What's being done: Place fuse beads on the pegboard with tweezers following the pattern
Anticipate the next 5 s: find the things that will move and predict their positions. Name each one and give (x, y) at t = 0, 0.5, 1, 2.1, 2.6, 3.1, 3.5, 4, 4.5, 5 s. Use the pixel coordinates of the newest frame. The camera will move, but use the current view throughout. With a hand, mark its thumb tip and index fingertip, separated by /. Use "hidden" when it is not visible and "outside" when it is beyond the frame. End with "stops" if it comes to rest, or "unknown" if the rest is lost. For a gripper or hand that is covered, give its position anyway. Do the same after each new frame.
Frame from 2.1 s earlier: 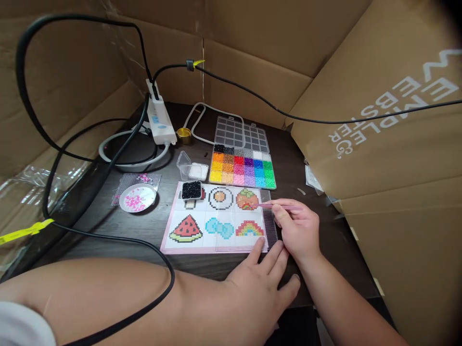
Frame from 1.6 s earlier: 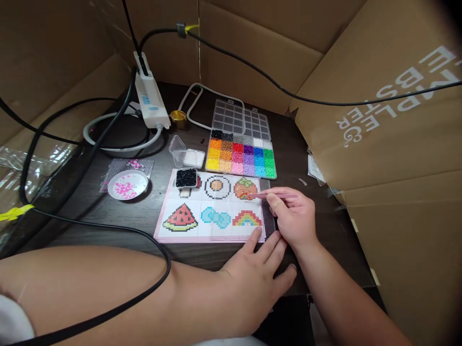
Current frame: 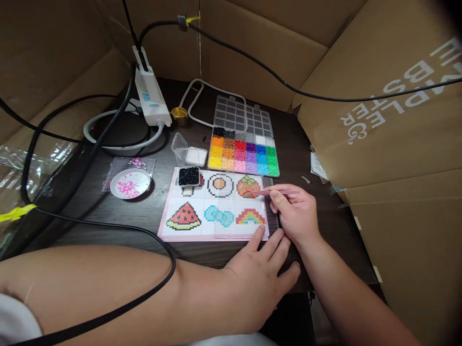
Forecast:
pink tweezers: (279, 191) (278, 192) (280, 190) (324, 136) (296, 148) (287, 153) (285, 154) (284, 155) (289, 152) (278, 175)
left hand: (281, 305)/(298, 264) (280, 303)/(299, 265) (280, 303)/(298, 264) (284, 298)/(297, 265) (292, 275)/(300, 260) (292, 278)/(299, 262) stops
right hand: (270, 189)/(265, 191) (270, 190)/(264, 191) (275, 187)/(270, 188) (323, 130)/(318, 132) (288, 144)/(283, 144) (277, 151)/(273, 152) (274, 152)/(270, 154) (273, 153)/(270, 154) (284, 150)/(279, 151) (267, 182)/(261, 182)

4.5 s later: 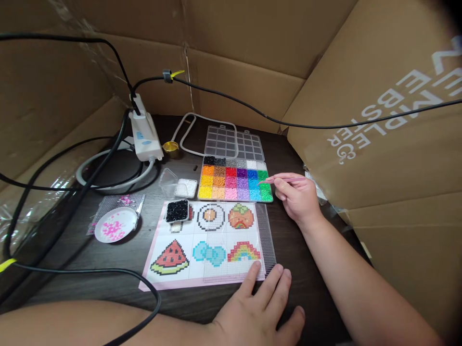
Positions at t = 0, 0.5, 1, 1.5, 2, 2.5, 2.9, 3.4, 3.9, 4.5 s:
pink tweezers: (280, 180) (269, 206) (266, 209) (265, 210) (265, 209) (265, 210) stops
left hand: (296, 333)/(305, 309) (297, 335)/(305, 309) (296, 334)/(303, 309) (298, 334)/(304, 310) (298, 337)/(304, 310) (297, 340)/(303, 310) (298, 345)/(304, 312) outside/(303, 312) outside/(303, 311) outside/(303, 313)
right hand: (274, 179)/(270, 178) (258, 215)/(253, 215) (254, 218)/(250, 218) (255, 219)/(251, 220) (255, 220)/(251, 221) (255, 221)/(251, 220) (255, 221)/(251, 220) (257, 220)/(252, 219) (256, 228)/(251, 224) (259, 225)/(253, 222)

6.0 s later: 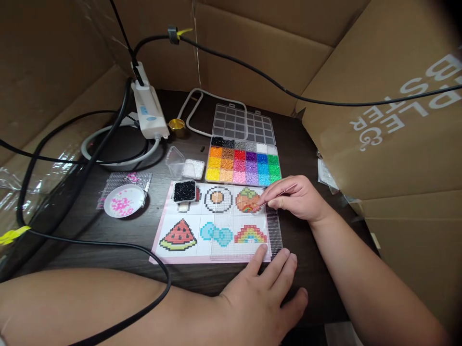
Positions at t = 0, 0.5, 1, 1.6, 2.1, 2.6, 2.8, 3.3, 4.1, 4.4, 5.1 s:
pink tweezers: (275, 196) (275, 196) (275, 196) (277, 196) (314, 153) (310, 153) (308, 153) (303, 155) (291, 162) (289, 163) (288, 164)
left hand: (296, 328)/(306, 292) (294, 327)/(305, 292) (294, 328)/(305, 292) (295, 327)/(306, 292) (298, 311)/(307, 289) (298, 328)/(306, 290) (292, 335)/(306, 291) (299, 324)/(306, 291) (297, 310)/(307, 290) stops
right hand: (266, 206)/(261, 203) (266, 205)/(262, 203) (266, 206)/(261, 204) (267, 205)/(263, 203) (313, 150)/(312, 151) (312, 146)/(311, 149) (309, 147)/(304, 149) (296, 151)/(293, 153) (279, 160)/(276, 161) (275, 161)/(273, 162) (275, 162)/(273, 163)

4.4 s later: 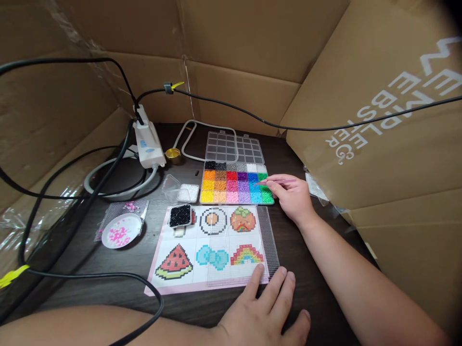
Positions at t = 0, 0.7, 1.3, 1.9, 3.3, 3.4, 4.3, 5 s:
pink tweezers: (278, 182) (277, 182) (275, 196) (265, 213) (265, 216) stops
left hand: (304, 339)/(309, 312) (303, 338)/(309, 313) (302, 340)/(311, 314) outside/(310, 316) outside/(310, 316) outside/(309, 315) outside/(311, 318) outside/(310, 318)
right hand: (265, 181)/(264, 182) (264, 182)/(263, 182) (263, 199)/(260, 200) (255, 223)/(250, 221) (257, 228)/(251, 225) stops

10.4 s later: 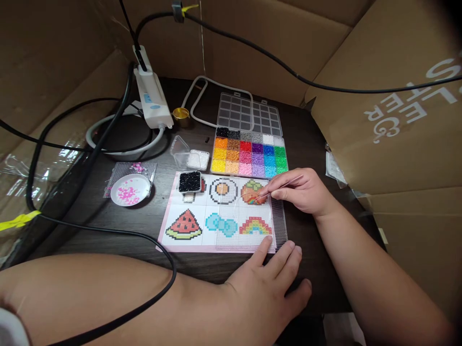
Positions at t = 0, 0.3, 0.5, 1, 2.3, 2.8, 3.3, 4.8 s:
pink tweezers: (280, 186) (280, 186) (281, 185) (282, 184) (287, 172) (283, 177) (313, 151) (293, 159)
left hand: (290, 320)/(310, 284) (290, 319)/(309, 284) (289, 323)/(310, 285) (287, 323)/(309, 283) (296, 316)/(309, 284) (295, 317)/(308, 283) (295, 319)/(309, 282) (302, 299)/(310, 281)
right hand: (271, 196)/(265, 193) (271, 196)/(267, 192) (273, 195)/(268, 191) (272, 192)/(268, 188) (277, 177)/(270, 175) (271, 183)/(268, 181) (306, 147)/(303, 150) (285, 156)/(278, 159)

